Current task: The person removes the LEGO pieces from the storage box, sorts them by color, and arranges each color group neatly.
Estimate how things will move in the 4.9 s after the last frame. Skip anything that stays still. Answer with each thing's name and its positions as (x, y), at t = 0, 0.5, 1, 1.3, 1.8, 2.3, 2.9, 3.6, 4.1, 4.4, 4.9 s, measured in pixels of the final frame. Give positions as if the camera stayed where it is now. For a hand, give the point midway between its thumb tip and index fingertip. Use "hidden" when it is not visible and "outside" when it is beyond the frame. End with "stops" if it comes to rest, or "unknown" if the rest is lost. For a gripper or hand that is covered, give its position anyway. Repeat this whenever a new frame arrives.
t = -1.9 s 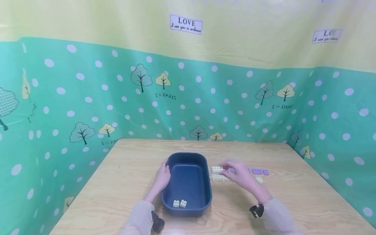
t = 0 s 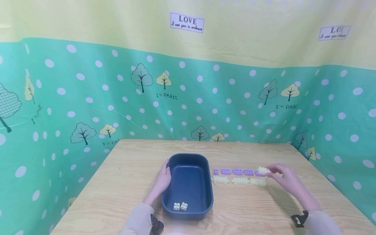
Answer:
cream rectangular LEGO brick: (264, 170) (270, 173) (272, 175) (273, 177) (273, 180) stops
right hand: (266, 172) (272, 175) (275, 178) (276, 180) (277, 182) (276, 184) (275, 185) (277, 182) (271, 174) (259, 168) (235, 163)

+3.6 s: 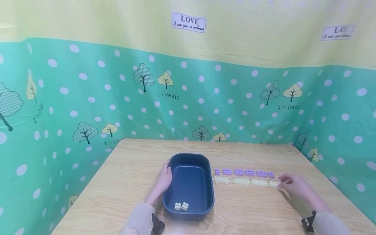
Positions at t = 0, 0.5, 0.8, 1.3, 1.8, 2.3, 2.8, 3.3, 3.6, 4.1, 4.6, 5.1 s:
small cream square LEGO brick: (185, 206) (185, 206) (185, 206) (185, 206) (185, 206) (185, 206) (185, 206) (185, 206) (184, 206) (186, 201) (185, 197) (185, 195)
right hand: (278, 183) (272, 175) (261, 169) (236, 164) (212, 167) (193, 179) (182, 195) (181, 202) (181, 207) (184, 203) (183, 200) (182, 197)

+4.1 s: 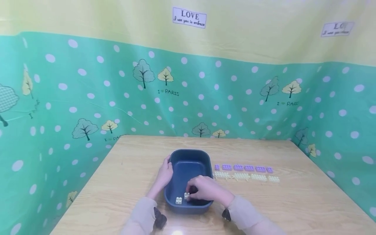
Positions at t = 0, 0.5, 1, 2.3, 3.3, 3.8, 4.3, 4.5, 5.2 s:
small cream square LEGO brick: (187, 196) (186, 193) (185, 191) (209, 171) (242, 164) (257, 162) (268, 162) (271, 163) (279, 168)
right hand: (185, 198) (184, 195) (183, 193) (207, 171) (241, 166) (256, 163) (269, 163) (272, 163) (280, 169)

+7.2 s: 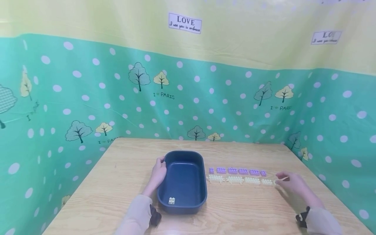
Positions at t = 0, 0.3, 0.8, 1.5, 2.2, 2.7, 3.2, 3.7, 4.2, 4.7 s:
small cream square LEGO brick: (172, 201) (172, 201) (172, 201) (172, 201) (172, 201) (172, 201) (172, 201) (176, 196) (176, 196) (173, 188)
right hand: (277, 180) (270, 175) (249, 163) (210, 163) (178, 183) (169, 194) (169, 202) (173, 197) (174, 198) (171, 189)

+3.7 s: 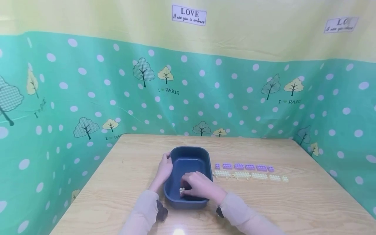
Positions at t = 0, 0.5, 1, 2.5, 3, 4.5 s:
small cream square LEGO brick: (182, 192) (182, 192) (179, 184) (266, 158) (285, 162) (294, 179)
right hand: (178, 193) (179, 194) (176, 185) (266, 159) (285, 163) (295, 181)

